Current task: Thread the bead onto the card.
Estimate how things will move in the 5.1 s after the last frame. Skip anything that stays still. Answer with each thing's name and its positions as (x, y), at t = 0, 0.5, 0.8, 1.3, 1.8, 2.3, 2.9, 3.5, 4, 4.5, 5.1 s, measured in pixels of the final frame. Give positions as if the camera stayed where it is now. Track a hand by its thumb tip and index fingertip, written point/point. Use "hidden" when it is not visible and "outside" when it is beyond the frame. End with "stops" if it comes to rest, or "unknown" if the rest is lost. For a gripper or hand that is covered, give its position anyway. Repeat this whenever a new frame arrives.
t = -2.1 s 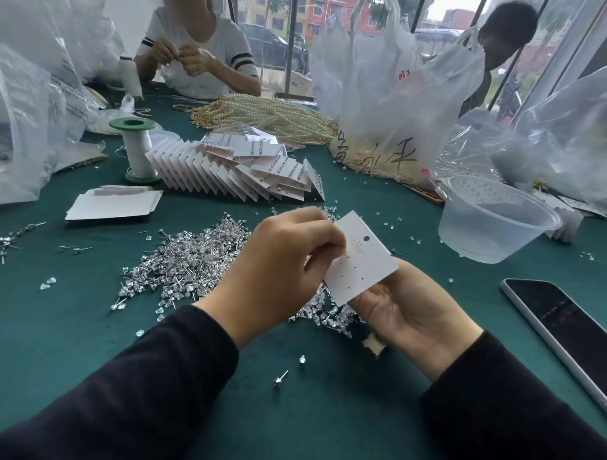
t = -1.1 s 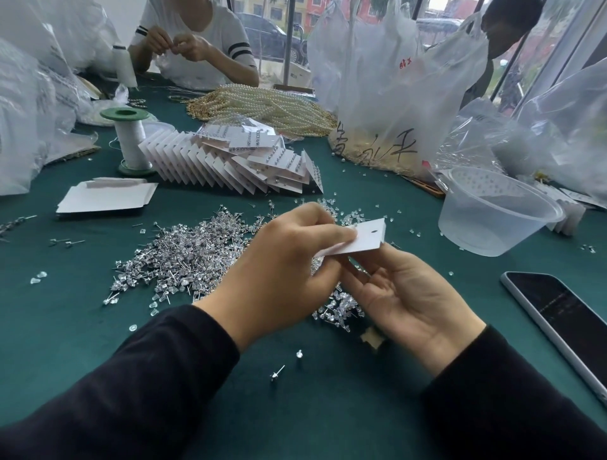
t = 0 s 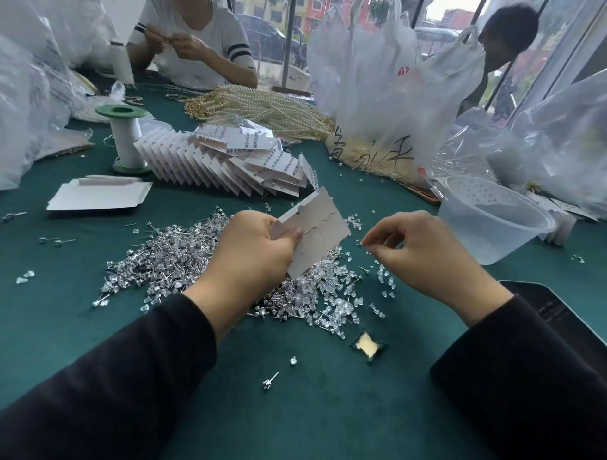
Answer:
white earring display card: (311, 231) (310, 231) (319, 238) (318, 244) (316, 244) (317, 241) (319, 240) (316, 240) (366, 209) (363, 219) (336, 235)
left hand: (303, 227)/(301, 247) (303, 223)/(303, 240) (308, 233)/(307, 246) (315, 239)/(315, 254) (314, 237)/(307, 256) (315, 235)/(306, 253) (315, 232)/(304, 255) (313, 235)/(304, 257) (292, 252)/(290, 246) (303, 231)/(298, 232) (340, 221)/(337, 225)
right hand: (369, 245)/(358, 247) (344, 256)/(345, 261) (365, 238)/(358, 237) (327, 248)/(324, 246) (328, 246)/(322, 247) (322, 249)/(318, 247) (324, 244)/(324, 244) (324, 247)/(320, 251) (368, 215)/(369, 218) (359, 229)/(351, 217) (322, 247)/(297, 232)

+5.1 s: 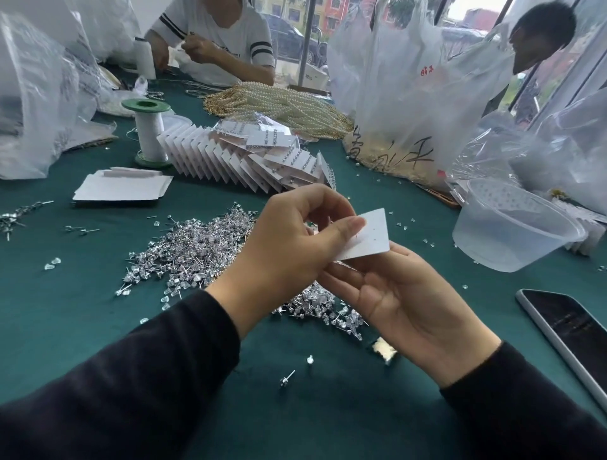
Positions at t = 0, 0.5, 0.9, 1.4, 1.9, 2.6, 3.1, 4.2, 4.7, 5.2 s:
white earring display card: (358, 235) (352, 237) (355, 239) (372, 224) (352, 238) (330, 218) (354, 255) (352, 261) (346, 269) (388, 236)
clear earring back: (310, 360) (310, 360) (310, 360) (310, 360) (310, 360) (342, 285) (364, 236) (350, 241) hidden hidden
left hand: (363, 220)/(359, 224) (358, 220)/(351, 224) (365, 229)/(354, 234) (379, 244)/(379, 239) (332, 231)/(335, 243) (309, 214)/(314, 219) (338, 237)/(344, 260) (344, 230)/(348, 261) (339, 236)/(327, 265) (327, 267)/(317, 254)
right hand: (345, 246)/(319, 230) (349, 251)/(318, 239) (355, 245)/(326, 238) (361, 241)/(364, 243) (346, 249)/(352, 236) (312, 318)/(316, 323) (357, 242)/(361, 238) (350, 245)/(349, 242) (347, 255)/(347, 260) (399, 215)/(396, 215)

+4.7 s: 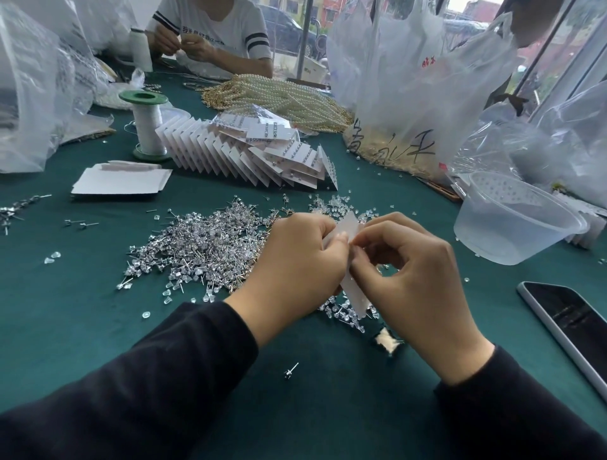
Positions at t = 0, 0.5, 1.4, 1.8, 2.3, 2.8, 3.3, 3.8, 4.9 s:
white earring display card: (349, 262) (392, 229) (374, 250) (348, 267) (340, 267) (340, 272) (364, 242) (326, 214) (326, 265)
left hand: (341, 229)/(330, 258) (329, 260)/(319, 247) (354, 204)/(347, 206) (364, 213)/(354, 219) (364, 219)/(351, 224) (365, 224)/(351, 234) (404, 263)/(380, 226) (325, 192)/(329, 206) (329, 234)/(332, 244)
right hand: (350, 247)/(350, 253) (402, 207)/(400, 207) (373, 235)/(337, 221) (361, 239)/(329, 226) (358, 239)/(332, 235) (360, 241)/(341, 235) (363, 238)/(356, 237) (359, 242)/(362, 241) (365, 229)/(363, 231)

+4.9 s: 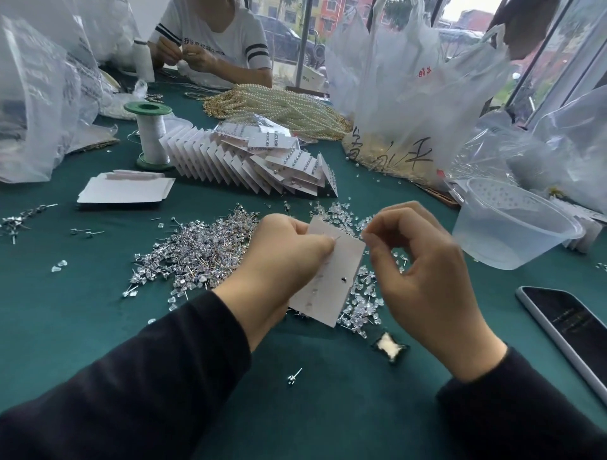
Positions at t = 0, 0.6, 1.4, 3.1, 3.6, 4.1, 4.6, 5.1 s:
white earring display card: (327, 271) (329, 278) (328, 277) hidden hidden (330, 186) (269, 215) (273, 221)
left hand: (330, 241)/(333, 251) (336, 242)/(332, 258) (339, 238)/(332, 256) (304, 252)/(309, 247) (206, 213)/(206, 201) (150, 244)/(156, 232) (182, 208)/(182, 210) (231, 198)/(236, 192)
right hand: (365, 236)/(363, 238) (352, 242)/(349, 246) (356, 239)/(352, 248) unknown

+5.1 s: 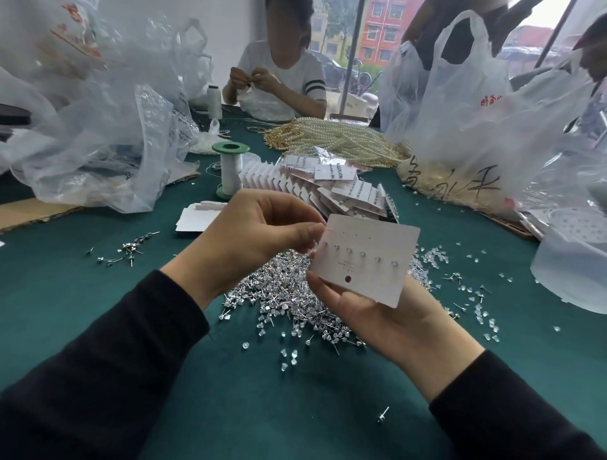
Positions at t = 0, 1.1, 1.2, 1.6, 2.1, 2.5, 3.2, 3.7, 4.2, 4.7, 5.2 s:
white earring display card: (365, 259) (293, 275) (292, 275) (299, 298) (308, 309) (306, 309) (309, 313) (305, 308) (343, 263) (348, 265) (355, 279)
clear earring back: (293, 362) hidden hidden (326, 261) (318, 263) (318, 263) hidden hidden hidden hidden hidden
left hand: (324, 236)/(328, 230) (288, 242)/(289, 250) (286, 242)/(287, 250) (302, 259)/(302, 273) (316, 264)/(315, 279) (317, 261)/(315, 278) (316, 255)/(314, 275) (319, 254)/(314, 272) (248, 258)/(245, 256) (234, 259)/(240, 268) (330, 235)/(328, 235)
right hand: (351, 239)/(335, 230) (276, 344)/(266, 348) (279, 349)/(269, 353) (335, 261)/(318, 258) (318, 262)/(315, 261) (317, 263)/(313, 262) (315, 265)/(309, 266) (320, 262)/(317, 264) (350, 229)/(349, 226) (351, 236)/(350, 237) (334, 247)/(311, 239)

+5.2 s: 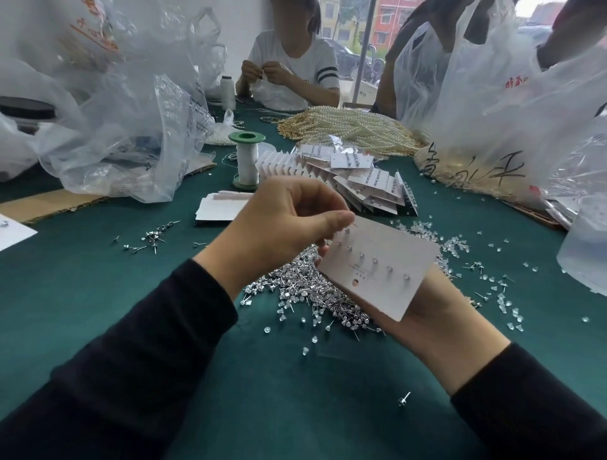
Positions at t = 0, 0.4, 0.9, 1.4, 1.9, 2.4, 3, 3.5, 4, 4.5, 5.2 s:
white earring display card: (377, 266) (381, 264) (373, 265) (331, 273) (314, 245) (312, 246) (334, 269) (334, 272) (333, 280) (331, 277) (367, 243)
clear earring back: (315, 340) (315, 340) (315, 340) (315, 340) (315, 340) (337, 290) (362, 233) (346, 241) hidden hidden hidden
left hand: (351, 222)/(349, 222) (356, 230)/(357, 230) (365, 232)/(357, 237) (338, 241)/(341, 244) (314, 214)/(303, 239) (307, 212)/(303, 236) (337, 230)/(333, 251) (341, 234)/(336, 257) (339, 241)/(321, 264) (339, 238)/(325, 261) (254, 252)/(244, 254)
right hand: (356, 234)/(333, 225) (353, 231)/(333, 225) (343, 242)/(343, 234) (340, 248)/(343, 240) (312, 294)/(313, 292) (318, 328)/(305, 332) (358, 235)/(355, 230) (349, 243)/(345, 242) (347, 250)/(337, 251) (348, 245)/(343, 248) (378, 216)/(376, 213)

